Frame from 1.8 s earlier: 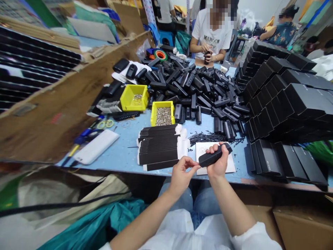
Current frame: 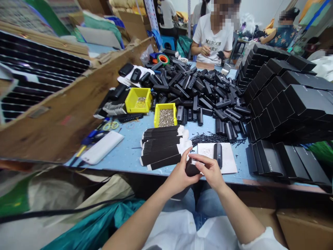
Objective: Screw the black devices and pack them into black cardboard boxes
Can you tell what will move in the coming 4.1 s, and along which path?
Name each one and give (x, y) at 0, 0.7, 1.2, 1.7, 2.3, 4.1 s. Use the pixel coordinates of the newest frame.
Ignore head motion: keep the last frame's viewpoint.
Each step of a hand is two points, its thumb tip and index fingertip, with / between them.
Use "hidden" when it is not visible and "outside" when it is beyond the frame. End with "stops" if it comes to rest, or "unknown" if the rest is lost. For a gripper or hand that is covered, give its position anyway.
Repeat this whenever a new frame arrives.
black device: (217, 155) (217, 155) (212, 161) (183, 157) hidden hidden
black cardboard box: (191, 169) (184, 180) (189, 162) (183, 159) (188, 155) hidden
left hand: (199, 175)/(191, 148) (194, 169)/(188, 150) (182, 154)/(186, 153) (190, 164)/(179, 151) (193, 161)/(184, 147) (169, 120)/(168, 119)
right hand: (194, 166)/(189, 157) (208, 167)/(199, 157) (211, 168)/(215, 153) (191, 135)/(194, 135) (203, 131)/(204, 127) (201, 120)/(208, 115)

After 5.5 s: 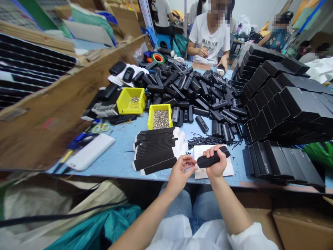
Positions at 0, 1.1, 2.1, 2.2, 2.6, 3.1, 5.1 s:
black device: (212, 158) (215, 155) (214, 156) (216, 159) (207, 157) (184, 156) hidden
black cardboard box: (159, 167) (182, 175) (175, 175) (172, 167) (182, 161) (184, 158) hidden
left hand: (194, 165)/(190, 159) (182, 183)/(186, 170) (174, 163)/(171, 150) (162, 155)/(163, 148) (181, 166)/(174, 157) (188, 164)/(179, 148) (168, 120)/(168, 119)
right hand: (221, 153)/(214, 154) (198, 163)/(191, 160) (217, 160)/(208, 155) (219, 160)/(214, 154) (192, 168)/(200, 150) (195, 131)/(197, 130) (215, 117)/(221, 111)

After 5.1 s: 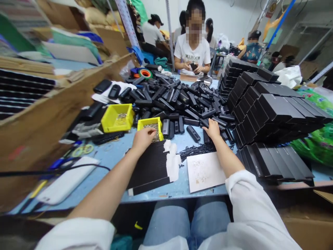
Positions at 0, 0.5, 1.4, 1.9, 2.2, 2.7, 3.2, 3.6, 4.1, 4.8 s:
black device: (207, 135) (206, 158) (207, 167) (211, 165) (205, 164) (207, 163) (207, 163) (207, 163) (192, 179) (169, 183)
black cardboard box: (151, 185) (151, 185) (151, 185) (157, 184) (156, 182) (172, 189) (177, 189) (174, 195) (162, 179) (170, 184)
left hand: (159, 135)/(158, 133) (185, 174)/(185, 171) (192, 180)/(184, 179) (156, 185)/(155, 172) (161, 188)/(163, 185) (179, 204)/(173, 173) (188, 193)/(176, 164) (186, 188)/(177, 167) (156, 171)/(156, 168) (178, 185)/(168, 172)
right hand: (206, 126)/(210, 120) (203, 158)/(202, 150) (205, 160)/(202, 159) (205, 156)/(207, 152) (198, 171)/(200, 159) (186, 187)/(185, 183) (182, 185)/(176, 178) (190, 180)/(185, 169) (195, 184)/(187, 171) (180, 148)/(184, 147)

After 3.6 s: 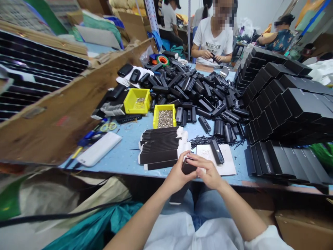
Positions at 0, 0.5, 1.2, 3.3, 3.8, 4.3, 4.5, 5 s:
black device: (216, 151) (203, 162) (180, 164) hidden hidden hidden hidden hidden
black device: (204, 124) (204, 124) (204, 124) (204, 124) (204, 124) (209, 140) (210, 151) (210, 151)
black cardboard box: (185, 174) (174, 160) (180, 164) (316, 166) hidden hidden hidden hidden
left hand: (195, 171)/(187, 151) (169, 152)/(168, 149) (187, 167)/(178, 155) (273, 178)/(258, 155) (196, 126)/(197, 124) unknown
right hand: (199, 164)/(194, 154) (204, 167)/(198, 155) (190, 135)/(194, 135) (314, 163)/(321, 161) unknown

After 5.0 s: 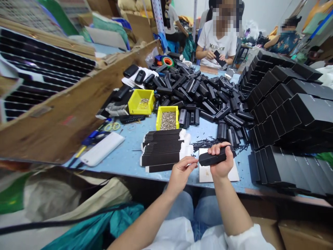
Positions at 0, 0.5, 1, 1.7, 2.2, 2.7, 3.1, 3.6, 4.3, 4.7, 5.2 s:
black device: (214, 157) (215, 161) (223, 160) (220, 160) (220, 160) (221, 162) (214, 166) (178, 160) hidden hidden hidden
black cardboard box: (161, 167) (161, 167) (169, 167) (185, 173) (190, 175) (179, 173) (184, 165) (176, 168) (188, 159) (189, 162) (311, 169)
left hand: (197, 163)/(197, 161) (200, 169)/(193, 171) (164, 169)/(163, 156) (189, 189)/(183, 157) (199, 180)/(189, 152) (172, 160)/(172, 152) (180, 160)/(184, 158) (183, 169)/(175, 155) (194, 168)/(189, 157) (196, 168)/(186, 144) unknown
right hand: (226, 147)/(217, 146) (225, 151)/(216, 153) (221, 154)/(223, 151) (198, 176)/(198, 173) (195, 172)/(188, 164) (224, 169)/(217, 162) (206, 172)/(218, 156) (194, 142)/(193, 141) (195, 158)/(195, 151) (194, 159)/(189, 154) (301, 179)/(320, 166)

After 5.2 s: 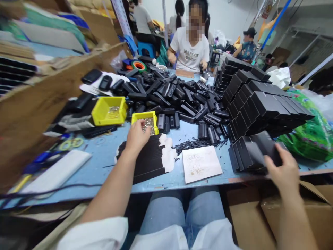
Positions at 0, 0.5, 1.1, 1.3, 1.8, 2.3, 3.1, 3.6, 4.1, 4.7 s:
black device: (202, 131) (201, 128) (202, 157) (193, 158) (203, 154) (197, 162) (201, 161) stops
black cardboard box: (268, 148) (278, 152) stops
black cardboard box: (149, 174) (149, 174) (149, 174) (149, 174) (149, 174) (149, 174) (157, 192) (171, 177) (171, 177) (164, 178)
right hand: (265, 158)/(276, 145) (193, 133)/(200, 127) (201, 153)/(202, 146) (190, 163)/(190, 153) (206, 148)/(203, 148) (202, 153)/(199, 156) (170, 178)/(168, 168) (179, 171)/(171, 163) (177, 174)/(171, 167) (208, 163)/(202, 164)

